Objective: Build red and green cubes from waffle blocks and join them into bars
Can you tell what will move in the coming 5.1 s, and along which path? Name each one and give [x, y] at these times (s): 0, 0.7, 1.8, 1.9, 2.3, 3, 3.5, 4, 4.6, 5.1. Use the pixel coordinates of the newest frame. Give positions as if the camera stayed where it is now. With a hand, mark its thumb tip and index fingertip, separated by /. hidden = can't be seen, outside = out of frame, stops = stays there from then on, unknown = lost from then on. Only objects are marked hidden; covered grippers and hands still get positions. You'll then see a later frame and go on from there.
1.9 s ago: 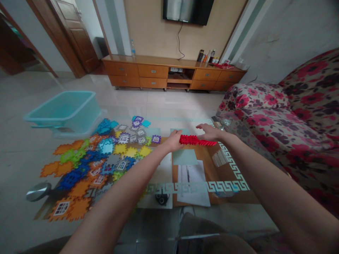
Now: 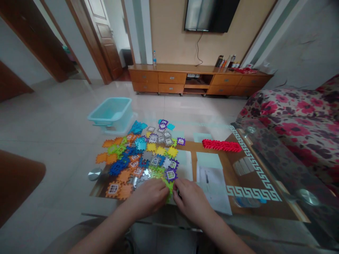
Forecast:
green waffle block: hidden [165, 193] [163, 194] [164, 193] [170, 182] [150, 159] [150, 159] [152, 161] stops
left hand: [165, 195]/[166, 197] [124, 158]/[121, 154] [137, 163]/[138, 157] [138, 162]/[139, 157] [159, 173]/[162, 169] [153, 159]/[149, 160] [152, 159]/[148, 158] [147, 159]/[151, 158] [149, 161]/[151, 161] [149, 162]/[150, 161]
right hand: [176, 191]/[174, 192] [180, 189]/[177, 187] [168, 203]/[163, 188] [168, 202]/[163, 188] [177, 176]/[172, 180] [178, 191]/[175, 188] [174, 195]/[171, 195] [156, 211]/[147, 199] [155, 202]/[153, 202] [155, 205]/[154, 204]

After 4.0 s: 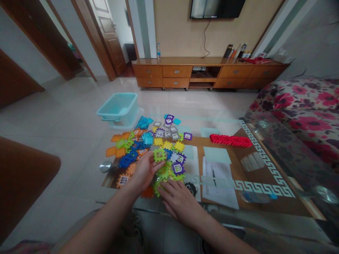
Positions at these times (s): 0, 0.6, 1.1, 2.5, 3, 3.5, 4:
green waffle block: [159, 155] [160, 156] [160, 156] [180, 171] [179, 173] [180, 175] [180, 176]
green waffle block: [160, 186] [160, 186] [160, 185] [182, 170] [181, 172] [181, 175] [181, 176]
left hand: [155, 152]/[158, 152] [156, 155]/[159, 154] [157, 155]/[158, 155] [180, 175]/[180, 166] [181, 179]/[176, 166] [181, 183]/[178, 170] [181, 185]/[181, 170]
right hand: [165, 201]/[156, 191] [164, 193]/[162, 193] [163, 196]/[163, 195] [187, 166]/[184, 168] [179, 187]/[180, 163] [182, 186]/[178, 167] [182, 187]/[177, 168]

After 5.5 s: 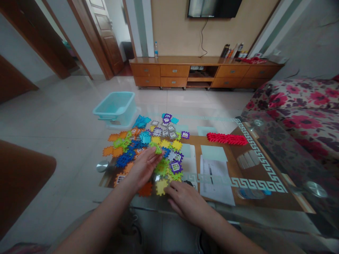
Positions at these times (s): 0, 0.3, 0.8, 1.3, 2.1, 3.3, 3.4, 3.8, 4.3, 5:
green waffle block: [156, 150] [156, 149] [158, 150] [158, 150] [172, 163] [175, 171] [176, 173] [175, 174] [176, 175] [177, 179]
green waffle block: [156, 149] [157, 149] [159, 150] [158, 149] [173, 162] [176, 171] [177, 173] [177, 174] [177, 175] [178, 179]
green waffle block: [175, 176] [174, 178] [174, 177] [175, 177] [179, 165] [178, 172] [179, 174] [179, 175] [179, 176] [180, 179]
left hand: [156, 149]/[155, 150] [157, 149]/[155, 150] [159, 151]/[157, 152] [159, 151]/[158, 151] [174, 170]/[174, 158] [179, 174]/[178, 168] [179, 176]/[180, 171] [178, 180]/[177, 174] [178, 181]/[176, 174] [179, 180]/[180, 177]
right hand: [172, 201]/[168, 196] [181, 187]/[175, 182] [181, 185]/[176, 176] [183, 179]/[181, 178] [185, 166]/[184, 162] [178, 182]/[179, 159] [178, 186]/[178, 159] [178, 185]/[175, 163] [180, 185]/[176, 163] [180, 187]/[175, 168]

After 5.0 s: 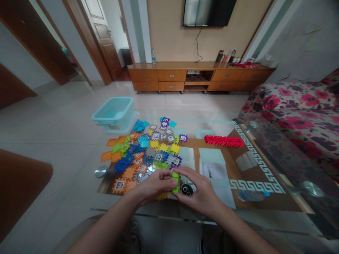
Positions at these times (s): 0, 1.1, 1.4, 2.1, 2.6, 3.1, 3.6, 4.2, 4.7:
left hand: [178, 184]/[178, 180] [178, 182]/[179, 181] [179, 181]/[181, 180] [179, 182]/[181, 182] [182, 190]/[181, 190] [180, 189]/[183, 187] [178, 191]/[183, 192] [170, 191]/[188, 187] [168, 194]/[189, 196]
right hand: [179, 191]/[173, 171] [178, 193]/[174, 172] [177, 196]/[172, 173] [176, 195]/[171, 174] [184, 188]/[177, 168] [184, 187]/[177, 168] [181, 188]/[177, 169] [181, 194]/[178, 168] [180, 198]/[180, 172]

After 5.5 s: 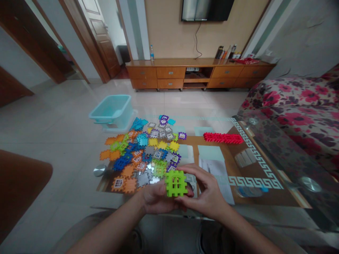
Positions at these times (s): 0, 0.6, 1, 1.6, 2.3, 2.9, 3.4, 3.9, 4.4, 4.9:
green waffle block: [175, 183] [176, 182] [179, 177] [179, 179] [177, 188] [176, 186] stops
green waffle block: [176, 183] [177, 182] [180, 177] [180, 179] [179, 188] [177, 186] stops
green waffle block: [176, 183] [177, 182] [182, 178] [182, 179] [180, 188] [179, 186] stops
left hand: [164, 193]/[188, 189] [169, 191]/[188, 184] [182, 190]/[184, 183] [182, 190]/[186, 176] [181, 184]/[188, 180] [179, 182]/[187, 181] stops
right hand: [178, 196]/[178, 171] [182, 192]/[178, 170] [184, 187]/[177, 166] [183, 187]/[176, 169] [180, 194]/[171, 173] [179, 196]/[170, 173] [183, 193]/[171, 174] stops

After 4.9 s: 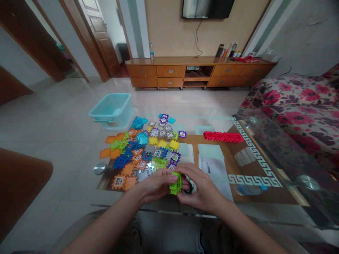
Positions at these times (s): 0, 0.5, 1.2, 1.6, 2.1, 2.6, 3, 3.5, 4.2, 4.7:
green waffle block: [175, 183] [182, 172] [181, 174] [182, 173] [184, 167] [184, 168] [184, 167] [184, 167] [185, 171] [182, 170]
green waffle block: [176, 183] [184, 172] [182, 174] [183, 173] [185, 167] [185, 168] [185, 167] [185, 167] [186, 171] [183, 170]
green waffle block: [178, 183] [186, 173] [184, 174] [185, 173] [187, 168] [187, 168] [187, 168] [187, 168] [187, 172] [185, 170]
green waffle block: [160, 164] [160, 164] [160, 167] [160, 167] [168, 162] [170, 164] [179, 175] [176, 170] [175, 167] [177, 169]
left hand: [178, 179]/[185, 180] [165, 160]/[166, 157] [156, 176]/[163, 165] [161, 173]/[164, 160] [165, 165]/[170, 150] [169, 165]/[173, 154] [175, 173]/[181, 160] [173, 165]/[178, 159] [171, 165]/[175, 155] [174, 169]/[179, 159]
right hand: [183, 191]/[173, 172] [188, 181]/[183, 163] [186, 181]/[180, 165] [187, 180]/[181, 164] [187, 175]/[185, 160] [187, 175]/[185, 159] [183, 182]/[177, 165] [182, 174]/[182, 158] [186, 177]/[181, 160] [184, 176]/[180, 158]

